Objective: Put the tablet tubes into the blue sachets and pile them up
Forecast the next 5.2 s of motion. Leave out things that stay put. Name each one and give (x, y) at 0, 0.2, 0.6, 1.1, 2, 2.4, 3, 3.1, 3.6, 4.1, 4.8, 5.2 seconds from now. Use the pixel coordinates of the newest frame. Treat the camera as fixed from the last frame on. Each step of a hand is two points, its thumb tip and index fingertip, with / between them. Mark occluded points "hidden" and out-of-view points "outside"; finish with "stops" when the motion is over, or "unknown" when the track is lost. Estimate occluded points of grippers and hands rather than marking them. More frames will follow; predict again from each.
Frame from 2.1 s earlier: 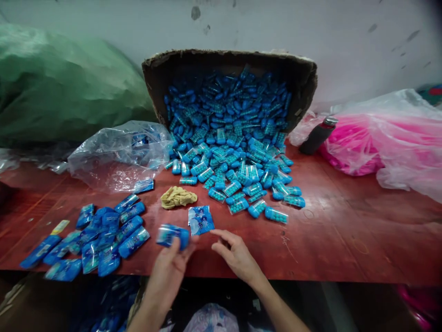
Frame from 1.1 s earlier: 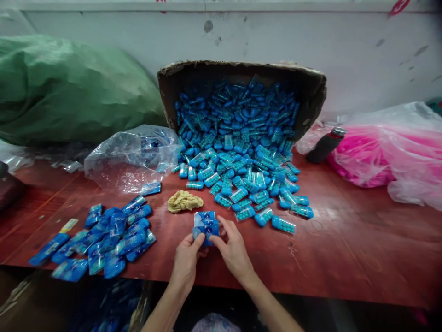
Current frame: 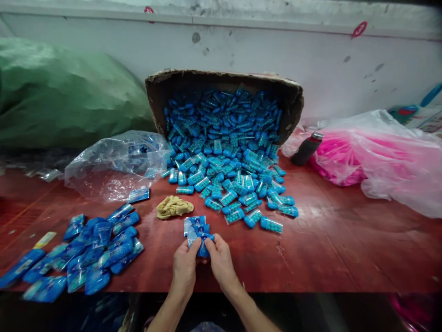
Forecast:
blue printed sachet: (202, 246) (202, 244) (204, 244) (204, 241) (196, 241) (196, 243) (195, 245) (195, 245) (196, 246) (195, 252) (199, 252) (199, 252)
blue-capped tablet tube: (234, 217) (234, 217) (234, 217) (234, 217) (221, 232) (211, 249) (211, 253) (211, 253) (211, 254) (201, 260) stops
left hand: (203, 237)/(203, 241) (203, 235)/(203, 240) (204, 239)/(203, 238) (205, 237)/(206, 240) (190, 241)/(190, 253) (191, 240)/(192, 253) (188, 240)/(190, 246) (188, 240)/(189, 246) (190, 240)/(192, 241) (197, 243)/(198, 243) (203, 249)/(210, 246) (204, 256)/(211, 252)
right hand: (206, 238)/(208, 248) (208, 237)/(208, 248) (205, 239)/(207, 243) (207, 233)/(210, 245) (220, 238)/(217, 230) (214, 257)/(206, 242) (215, 261)/(205, 245) (214, 261)/(205, 245) (212, 264)/(202, 247) (205, 268)/(199, 249) (206, 268)/(209, 235) (205, 273)/(202, 245)

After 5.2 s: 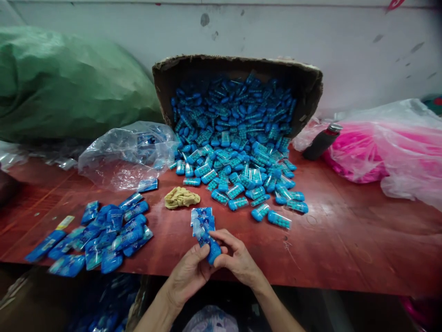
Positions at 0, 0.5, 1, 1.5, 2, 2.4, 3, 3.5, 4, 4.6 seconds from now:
blue printed sachet: (206, 242) (207, 243) (205, 242) (203, 244) (164, 237) (141, 222) (107, 200) stops
blue-capped tablet tube: (211, 248) (211, 247) (210, 245) (206, 246) (166, 238) (142, 223) (107, 200) stops
blue printed sachet: hidden hidden hidden hidden (201, 223) (201, 223) (201, 224) (199, 225) (203, 234) (205, 235)
left hand: (210, 245)/(218, 242) (213, 245)/(218, 238) (214, 246)/(221, 241) (212, 248)/(218, 244) (159, 236)/(171, 233) (151, 223)/(154, 218) (194, 233)/(195, 231) (201, 228)/(202, 232) (204, 227)/(206, 226) (205, 230)/(206, 240)
right hand: (211, 262)/(208, 235) (215, 257)/(214, 229) (215, 257)/(215, 229) (209, 261)/(209, 233) (204, 253)/(199, 235) (190, 204)/(194, 197) (210, 228)/(208, 225) (208, 233)/(207, 219) (208, 229)/(208, 237) (219, 222)/(216, 235)

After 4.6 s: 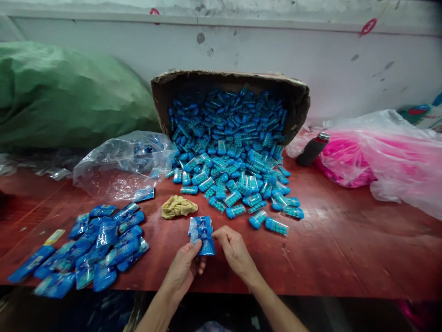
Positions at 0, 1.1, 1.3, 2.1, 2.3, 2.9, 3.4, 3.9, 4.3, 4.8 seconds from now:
blue printed sachet: (204, 245) (209, 251) (207, 253) (199, 245) (204, 245) (204, 250) (203, 263) (203, 258) (204, 250) hidden
blue-capped tablet tube: (235, 211) (235, 211) (235, 211) (234, 226) (228, 240) (229, 244) (227, 255) (230, 253) (232, 248) (230, 254)
left hand: (203, 240)/(204, 250) (208, 242)/(208, 250) (203, 241)/(204, 251) (197, 242)/(197, 252) (200, 240)/(203, 250) (196, 246)/(202, 257) (195, 252)/(200, 259) (195, 252)/(198, 260) (197, 245)/(203, 253) unknown
right hand: (217, 232)/(215, 245) (213, 235)/(209, 228) (225, 225)/(218, 221) (234, 219)/(234, 209) (236, 234)/(236, 225) (235, 247)/(242, 234) (233, 255)/(239, 243) (236, 258)/(244, 247) (235, 256)/(246, 247) (231, 262)/(242, 250)

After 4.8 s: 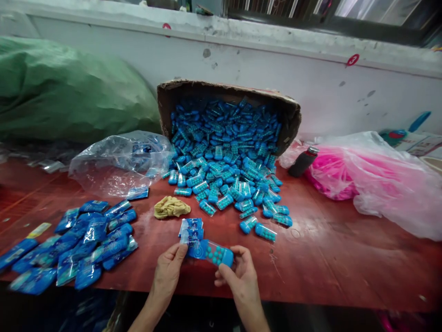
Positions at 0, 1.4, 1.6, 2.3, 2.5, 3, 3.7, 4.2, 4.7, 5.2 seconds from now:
blue-capped tablet tube: (218, 255) (203, 258) (204, 262) (207, 256) (203, 257) hidden hidden hidden hidden hidden
blue printed sachet: hidden hidden hidden hidden hidden (192, 234) (192, 236) (195, 248) stops
right hand: (219, 263)/(230, 252) (202, 276)/(205, 254) (200, 281)/(206, 244) (210, 264)/(207, 246) (205, 264)/(201, 246) (197, 248)/(195, 233) (199, 236)/(197, 238) (201, 243)/(201, 251) (203, 242)/(201, 252) (205, 243)/(204, 251)

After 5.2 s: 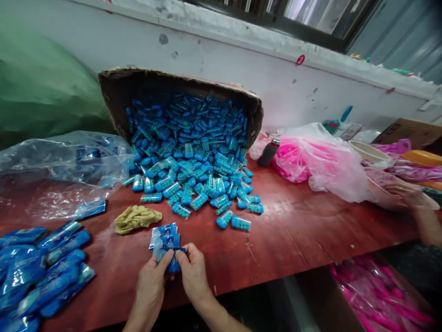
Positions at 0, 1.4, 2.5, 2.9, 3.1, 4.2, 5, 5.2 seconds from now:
blue printed sachet: (171, 259) (175, 263) (173, 260) (172, 257) (174, 257) (174, 258) (166, 267) (168, 271)
blue-capped tablet tube: (241, 223) (218, 229) (217, 227) (213, 224) (211, 222) (179, 265) (170, 275) (173, 276)
blue-capped tablet tube: (224, 219) (224, 219) (224, 219) (214, 216) stops
left hand: (177, 250)/(173, 255) (174, 254)/(169, 270) (168, 257)/(166, 272) (167, 258)/(167, 271) (168, 258)/(168, 271) (167, 252)/(169, 259) (168, 251)/(171, 252) (167, 256)/(172, 252)
right hand: (180, 250)/(179, 259) (200, 239)/(203, 223) (212, 234)/(208, 222) (210, 230)/(203, 227) (205, 227)/(203, 217) (185, 282)/(184, 262) (174, 292)/(175, 273) (176, 289)/(178, 265)

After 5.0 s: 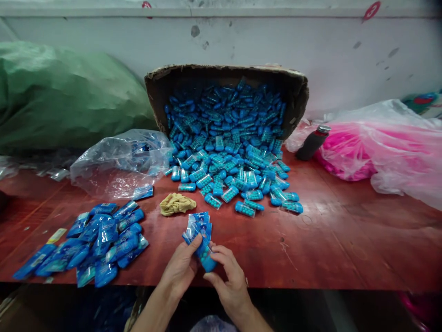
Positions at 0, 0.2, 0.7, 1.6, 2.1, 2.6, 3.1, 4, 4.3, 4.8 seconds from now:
left hand: (204, 236)/(206, 238) (202, 241)/(206, 237) (205, 245)/(209, 240) (212, 252)/(217, 249) (210, 248)/(213, 243) (209, 254)/(212, 247) (212, 250)/(217, 249) (178, 235)/(179, 234) (190, 233)/(187, 232) (195, 233)/(191, 231)
right hand: (210, 273)/(211, 257) (212, 271)/(213, 250) (214, 264)/(217, 245) (212, 274)/(214, 238) (212, 265)/(214, 237) (210, 277)/(210, 237) (207, 269)/(210, 238) (190, 207)/(189, 204) (207, 235)/(205, 228) (208, 231)/(207, 230)

